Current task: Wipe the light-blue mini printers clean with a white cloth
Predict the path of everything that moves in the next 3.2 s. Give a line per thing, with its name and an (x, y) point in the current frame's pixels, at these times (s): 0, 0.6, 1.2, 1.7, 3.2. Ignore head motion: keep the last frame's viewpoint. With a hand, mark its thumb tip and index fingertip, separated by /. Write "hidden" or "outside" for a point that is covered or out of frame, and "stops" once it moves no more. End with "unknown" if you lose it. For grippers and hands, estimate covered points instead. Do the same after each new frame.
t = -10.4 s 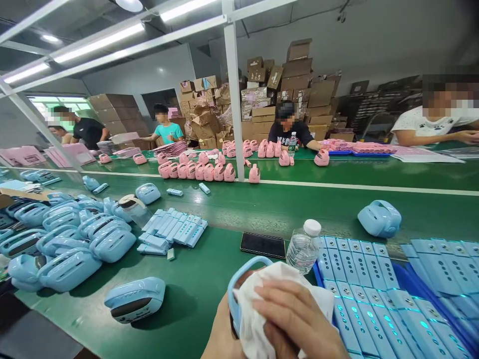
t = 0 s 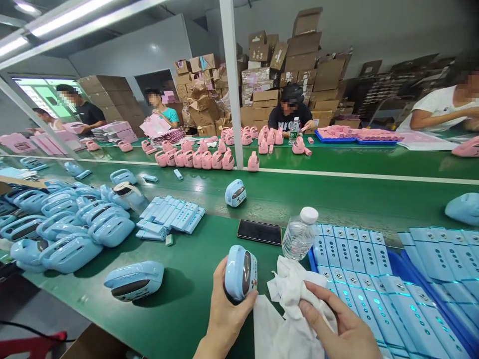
light-blue mini printer: (240, 272) (243, 273) (245, 275) (246, 280) (246, 281)
white cloth: (292, 304) (276, 296) (281, 295) (282, 304) (306, 308)
left hand: (250, 285)/(228, 258) (255, 308)/(239, 269) (257, 313)/(243, 266) (261, 309)/(246, 271) (251, 307)/(230, 258)
right hand: (302, 295)/(301, 286) (254, 304)/(240, 293) (248, 308)/(243, 294) (257, 292)/(249, 275) (273, 307)/(267, 254)

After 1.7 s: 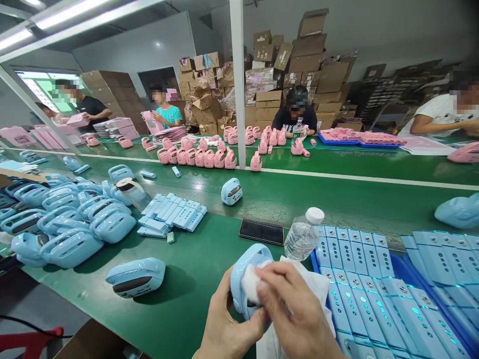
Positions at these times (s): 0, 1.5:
white cloth: (288, 304) (314, 308)
left hand: (266, 308)/(251, 270) (259, 306)/(236, 256)
right hand: (263, 291)/(255, 274) (282, 307)/(272, 253)

